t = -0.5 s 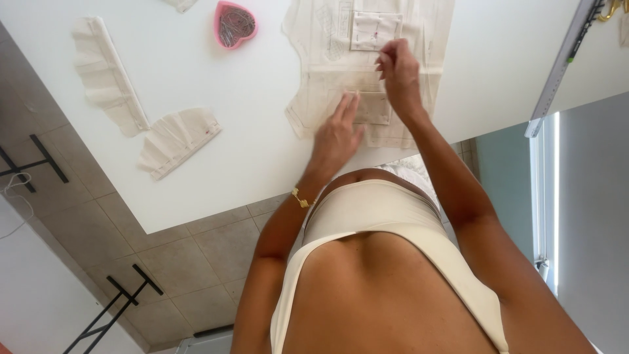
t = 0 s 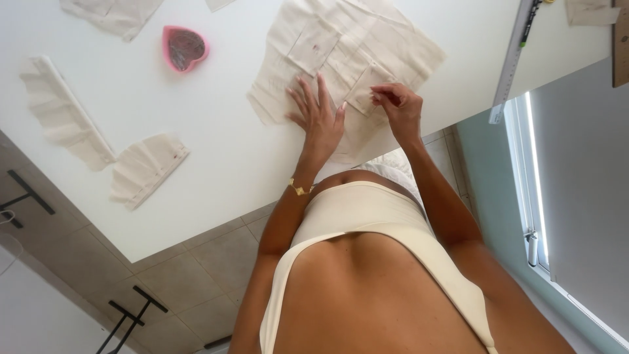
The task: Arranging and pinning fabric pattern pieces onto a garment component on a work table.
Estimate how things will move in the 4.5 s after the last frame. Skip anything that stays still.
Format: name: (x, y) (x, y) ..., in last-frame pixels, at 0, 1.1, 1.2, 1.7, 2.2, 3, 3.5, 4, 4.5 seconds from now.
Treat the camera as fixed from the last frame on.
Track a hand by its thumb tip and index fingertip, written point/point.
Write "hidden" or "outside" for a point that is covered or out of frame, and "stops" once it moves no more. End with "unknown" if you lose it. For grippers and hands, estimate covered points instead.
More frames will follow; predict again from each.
muslin bodice piece with two pockets: (346, 74) (341, 68) (342, 66) (345, 70) (346, 69) (351, 65) (297, 97) (342, 66) (356, 68)
left hand: (344, 105)/(322, 75) (370, 84)/(382, 65) (370, 85)/(382, 67) (365, 86)/(379, 70) (368, 85)/(382, 72) (396, 100)/(405, 70) (368, 81)/(366, 53) (370, 115)/(374, 105) (361, 94)/(360, 65)
right hand: (376, 93)/(373, 85) (400, 58)/(394, 66) (400, 59)/(393, 67) (389, 58)/(391, 65) (382, 65)/(386, 68) (417, 65)/(405, 44) (359, 145)/(346, 148) (368, 77)/(361, 46) (380, 77)/(376, 48)

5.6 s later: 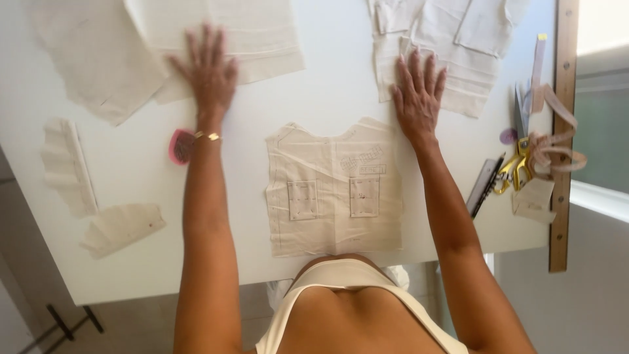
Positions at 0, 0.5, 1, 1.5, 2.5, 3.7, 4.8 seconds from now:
muslin shorts panel with pocket: (395, 44) (395, 44) (422, 31) outside hidden hidden hidden
muslin shorts panel with pocket: (460, 49) (426, 52) (465, 25) (475, 2) hidden hidden hidden
left hand: (236, 58)/(221, 28) (323, 83)/(332, 58) (339, 74)/(342, 68) (370, 53)/(378, 25) (286, 202)/(280, 183) (294, 173)/(296, 162) (251, 192)/(244, 175)
right hand: (392, 84)/(402, 56) (449, 71)/(481, 63) (517, 31)/(522, 41) (435, 42)/(444, 8) (392, 189)/(406, 201) (370, 168)/(372, 165) (388, 177)/(394, 161)

